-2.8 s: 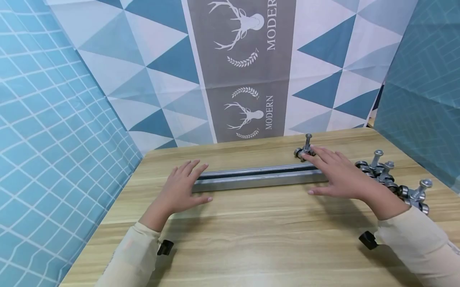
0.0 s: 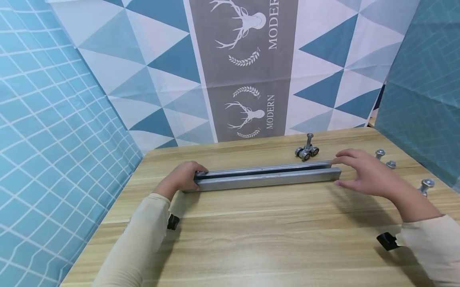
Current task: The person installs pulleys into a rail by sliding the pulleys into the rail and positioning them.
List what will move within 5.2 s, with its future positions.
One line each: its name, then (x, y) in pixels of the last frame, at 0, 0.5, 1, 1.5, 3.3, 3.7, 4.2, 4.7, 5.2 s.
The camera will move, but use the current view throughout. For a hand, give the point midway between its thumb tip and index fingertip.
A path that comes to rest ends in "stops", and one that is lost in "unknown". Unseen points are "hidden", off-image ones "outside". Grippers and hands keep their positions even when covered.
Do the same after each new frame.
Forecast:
four-wheeled metal pulley with bolt: (390, 167) (390, 167) (390, 167) (390, 167) (377, 179) (370, 175) (361, 172) (356, 171) (358, 170)
right hand: (332, 176) (347, 174) (360, 170) (380, 169) (380, 165) (372, 161) (360, 158) (353, 157) (352, 155)

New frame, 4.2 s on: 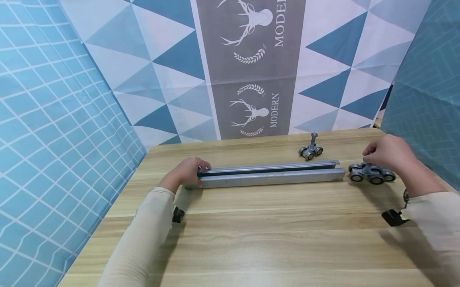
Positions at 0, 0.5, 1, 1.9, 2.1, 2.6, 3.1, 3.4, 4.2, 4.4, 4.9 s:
four-wheeled metal pulley with bolt: (367, 172) (361, 172) (362, 171) (354, 167) (351, 168) (350, 168) (345, 168) (343, 168) (339, 167) (335, 167) (328, 168)
right hand: (365, 159) (358, 157) (357, 156) (351, 155) (350, 156) (348, 157) (344, 158) (342, 158) (336, 157) (334, 158) (329, 157)

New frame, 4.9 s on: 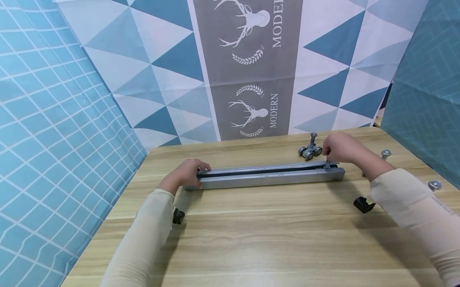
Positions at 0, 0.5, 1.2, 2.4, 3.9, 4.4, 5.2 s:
four-wheeled metal pulley with bolt: (327, 167) (318, 167) (310, 167) (296, 169) (283, 169) (278, 169) (270, 170)
right hand: (329, 156) (320, 158) (308, 159) (297, 157) (284, 158) (275, 162) (268, 163)

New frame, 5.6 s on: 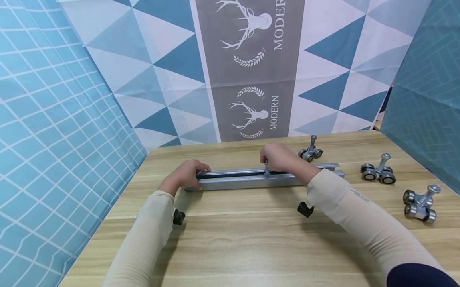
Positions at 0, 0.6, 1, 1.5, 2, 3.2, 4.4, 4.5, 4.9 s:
four-wheeled metal pulley with bolt: (267, 172) (263, 172) (258, 173) (254, 173) (250, 174) (240, 174) (232, 175) stops
right hand: (266, 165) (262, 165) (259, 164) (254, 162) (248, 165) (240, 164) (230, 164) stops

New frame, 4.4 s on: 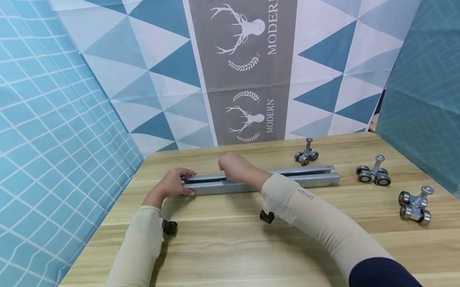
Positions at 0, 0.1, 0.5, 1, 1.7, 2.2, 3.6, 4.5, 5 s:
four-wheeled metal pulley with bolt: (228, 179) (228, 179) (225, 179) (221, 180) (217, 180) (217, 179) (204, 180) (195, 180) (195, 179)
right hand: (226, 168) (226, 168) (224, 167) (218, 168) (213, 170) (213, 167) (197, 173) (184, 172) (182, 170)

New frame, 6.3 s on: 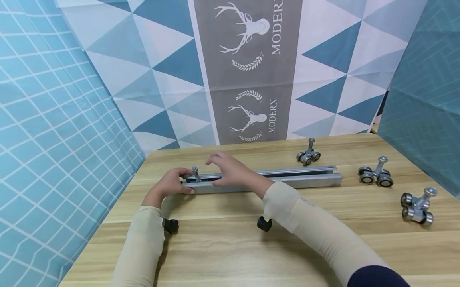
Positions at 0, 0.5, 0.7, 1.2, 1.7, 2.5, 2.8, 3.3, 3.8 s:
right hand: (203, 174) (226, 173) (236, 171) (255, 168) (277, 161) (301, 146) (304, 145) (306, 140) (306, 142)

